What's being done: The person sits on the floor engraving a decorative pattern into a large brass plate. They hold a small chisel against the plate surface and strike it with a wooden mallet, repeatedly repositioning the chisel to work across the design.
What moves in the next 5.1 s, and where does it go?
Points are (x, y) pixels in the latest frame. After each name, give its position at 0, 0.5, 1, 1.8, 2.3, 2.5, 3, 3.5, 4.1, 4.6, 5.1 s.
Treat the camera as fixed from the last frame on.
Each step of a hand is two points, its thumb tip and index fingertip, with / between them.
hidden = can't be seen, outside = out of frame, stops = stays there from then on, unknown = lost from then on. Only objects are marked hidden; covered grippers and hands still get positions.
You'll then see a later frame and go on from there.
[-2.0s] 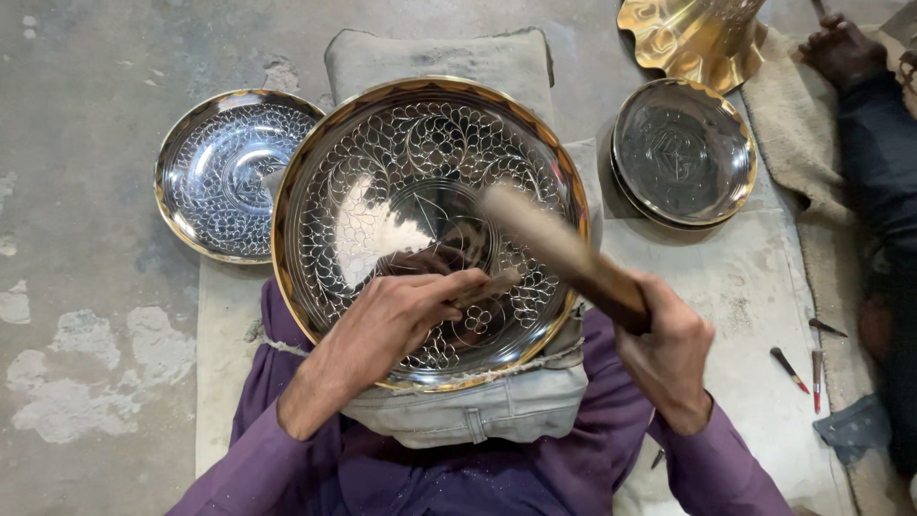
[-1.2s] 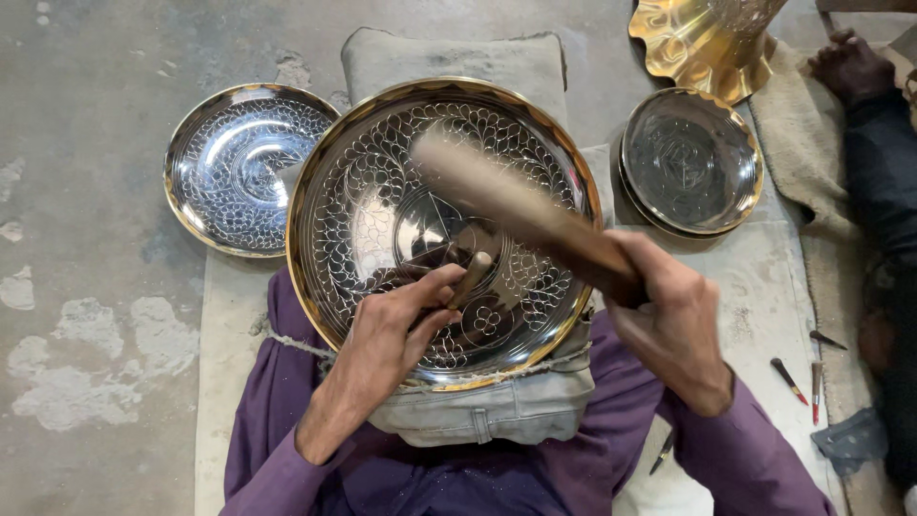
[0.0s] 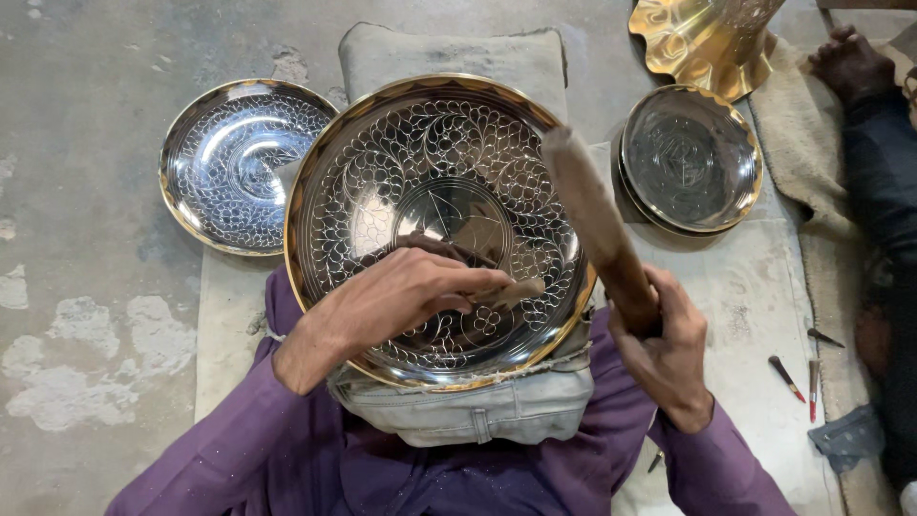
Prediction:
wooden mallet stick: (602, 229) (611, 283) (554, 205) (467, 167) (448, 232) (432, 209) (474, 189) (511, 219) (534, 183) (518, 220) (531, 231)
small engraving chisel: (510, 292) (512, 295) (471, 257) (412, 260) (415, 272) (408, 263) (440, 251) (465, 258) (461, 263) (467, 262) (469, 265)
left hand: (465, 311)/(510, 279) (437, 299)/(506, 276) (445, 293)/(457, 243) (434, 287)/(416, 257) (438, 290)/(412, 259) (435, 287)/(417, 259) (447, 287)/(438, 243) (453, 292)/(457, 245) (454, 301)/(460, 250) stops
right hand: (616, 304)/(636, 266) (605, 334)/(627, 294) (617, 293)/(615, 220) (574, 242)/(553, 150) (577, 220)/(494, 184) (568, 224)/(502, 165) (587, 234)/(553, 168) (618, 272)/(586, 212) (615, 277)/(616, 205) (621, 266)/(606, 211) (614, 285)/(606, 237)

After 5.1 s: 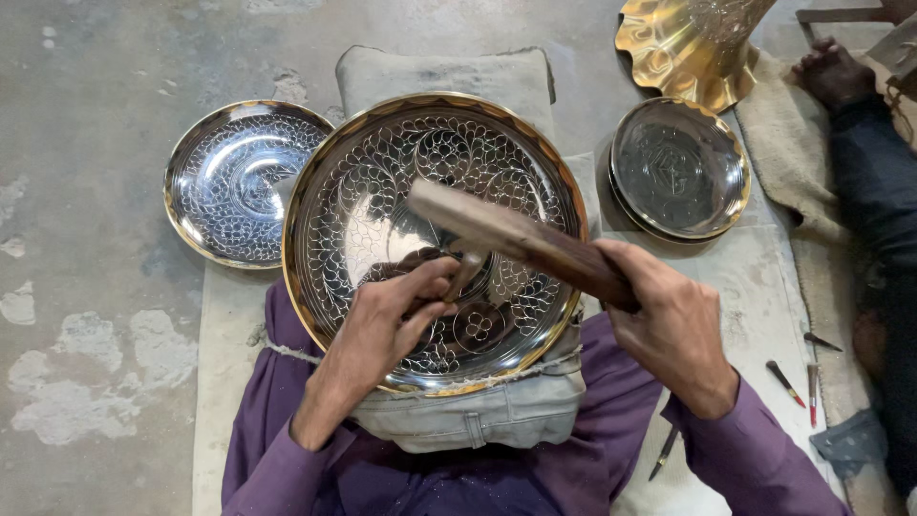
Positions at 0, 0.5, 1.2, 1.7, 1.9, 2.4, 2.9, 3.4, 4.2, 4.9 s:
wooden mallet stick: (524, 241) (565, 251) (530, 250) (468, 182) (422, 153) (426, 183) (517, 174) (627, 220) (574, 236) (490, 182)
small engraving chisel: (464, 275) (500, 292) (478, 275) (419, 270) (415, 272) (427, 266) (465, 266) (494, 285) (432, 258) (430, 262)
left hand: (446, 304)/(459, 264) (461, 314)/(504, 275) (451, 306)/(468, 259) (442, 297)/(422, 262) (440, 299)/(419, 266) (443, 296)/(428, 260) (454, 303)/(456, 256) (466, 317)/(491, 268) (434, 295)/(430, 248) (440, 301)/(425, 254)
right hand: (607, 292)/(598, 245) (609, 332)/(621, 280) (605, 321)/(599, 275) (587, 264)/(564, 182) (578, 253)/(551, 159) (581, 240)/(532, 156) (610, 264)/(600, 185) (613, 314)/(636, 263) (616, 308)/(629, 257) (596, 233)/(574, 159)

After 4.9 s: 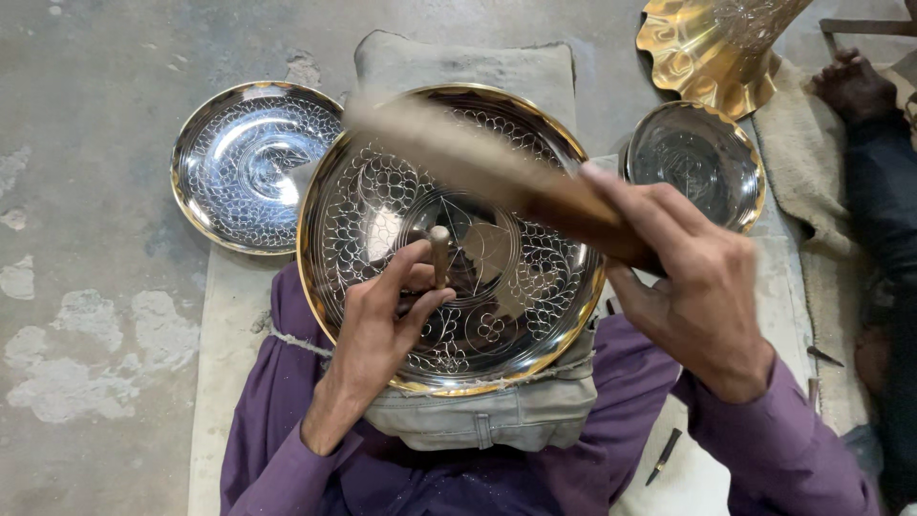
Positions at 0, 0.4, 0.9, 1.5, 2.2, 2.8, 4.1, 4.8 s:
wooden mallet stick: (509, 179) (530, 211) (532, 234) (629, 268) (624, 225) (599, 332) (588, 210) (481, 198)
small engraving chisel: (440, 257) (467, 259) (439, 260) (277, 371) (278, 357) (296, 293) (425, 256) (429, 264)
left hand: (448, 297)/(436, 248) (446, 296)/(458, 244) (436, 290)/(438, 246) (287, 365)/(300, 355) (289, 351)/(293, 344) (327, 313)/(277, 268) (441, 274)/(430, 241) (449, 288)/(426, 249)
right hand: (614, 237)/(599, 160) (641, 268)/(602, 193) (636, 279)/(597, 217) (584, 321)/(594, 308) (564, 290)/(590, 266) (499, 350)/(519, 350) (583, 306)/(608, 246) (611, 269)/(584, 177)

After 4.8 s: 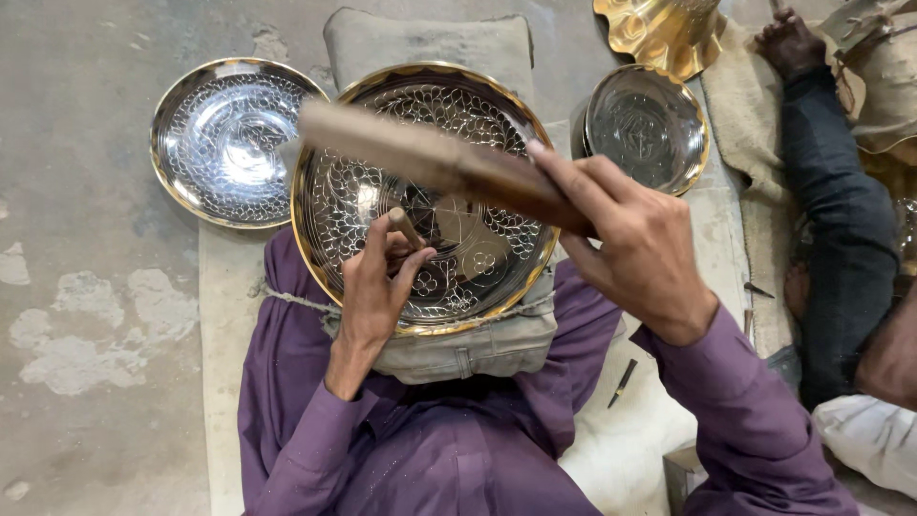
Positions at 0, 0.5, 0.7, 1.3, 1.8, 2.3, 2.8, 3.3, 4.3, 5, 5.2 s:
wooden mallet stick: (451, 165) (477, 173) (492, 186) (542, 237) (549, 296) (589, 270) (583, 221) (534, 207) (475, 198) (594, 168) (526, 207)
small engraving chisel: (408, 229) (423, 219) (437, 218) (476, 232) (488, 262) (454, 217) (480, 234) (473, 228) (449, 236) stops
left hand: (428, 251)/(404, 215) (437, 248)/(421, 203) (440, 248)/(437, 208) (453, 261)/(476, 215) (455, 266)/(491, 248) (447, 246)/(461, 205) (451, 262)/(485, 213) (452, 258)/(476, 209) (442, 259)/(448, 217) (444, 260)/(450, 209) (443, 261)/(449, 209)
right hand: (568, 223)/(539, 142) (584, 206)/(561, 156) (594, 229)/(563, 171) (581, 309)/(585, 246) (551, 365)/(568, 320) (568, 370)/(616, 311) (578, 307)/(605, 260) (594, 276)/(594, 222) (589, 253)/(545, 188) (583, 281)/(608, 222) (601, 287)/(606, 231)

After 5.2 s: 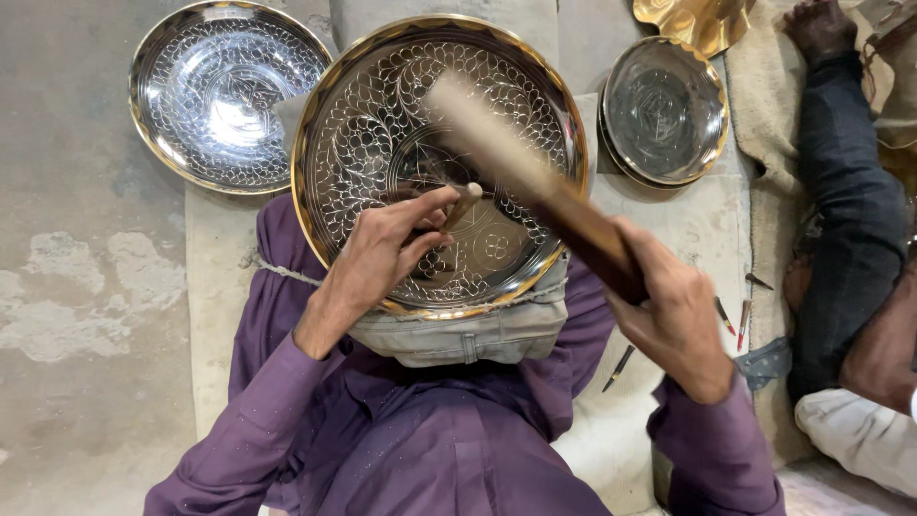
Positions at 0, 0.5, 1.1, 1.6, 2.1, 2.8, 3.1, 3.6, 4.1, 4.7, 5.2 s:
wooden mallet stick: (537, 186) (595, 212) (561, 267) (590, 244) (609, 244) (626, 217) (548, 216) (531, 163) (475, 107) (491, 180) (544, 243)
small engraving chisel: (460, 208) (480, 213) (492, 238) (470, 204) (488, 225) (488, 222) (480, 215) (458, 201) (413, 200) (439, 210) (477, 227)
left hand: (446, 238)/(456, 183) (450, 245)/(478, 194) (453, 254)/(491, 230) (449, 239)/(472, 185) (448, 246)/(490, 215) (436, 237)/(483, 204) (445, 234)/(478, 192) (440, 232)/(450, 181) (426, 226)/(410, 184) (437, 232)/(439, 189) (440, 251)/(482, 211)
right hand: (609, 274)/(622, 216) (591, 291)/(619, 243) (549, 353)/(575, 313) (567, 325)/(597, 286) (573, 320)/(621, 269) (576, 293)/(630, 241) (577, 292)/(586, 231) (582, 242)/(578, 168) (575, 190)/(536, 132) (593, 243)/(559, 173) (587, 320)/(594, 267)

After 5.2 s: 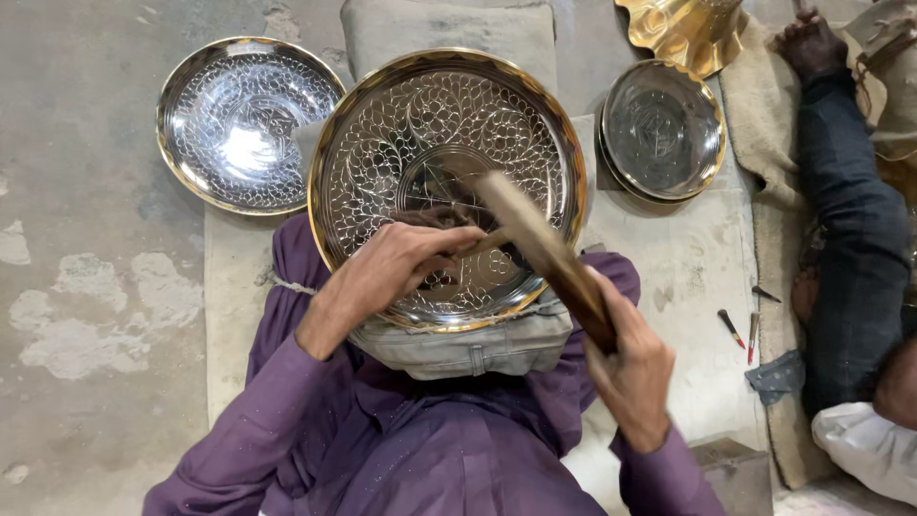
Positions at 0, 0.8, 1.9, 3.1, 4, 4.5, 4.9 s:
wooden mallet stick: (549, 258) (632, 282) (545, 259) (512, 208) (436, 190) (483, 193) (576, 237)
small engraving chisel: (483, 244) (484, 227) (490, 248) (447, 227) (406, 234) (444, 230) (475, 239)
left hand: (447, 267)/(487, 227) (455, 256)/(485, 212) (452, 262)/(490, 238) (437, 251)/(444, 208) (427, 250)/(398, 217) (438, 253)/(436, 208) (442, 266)/(471, 222)
right hand: (594, 334)/(598, 281) (566, 353)/(598, 327) (548, 345)/(572, 300) (592, 281)/(575, 220) (552, 192)/(502, 154) (598, 249)/(564, 188) (572, 312)/(586, 268)

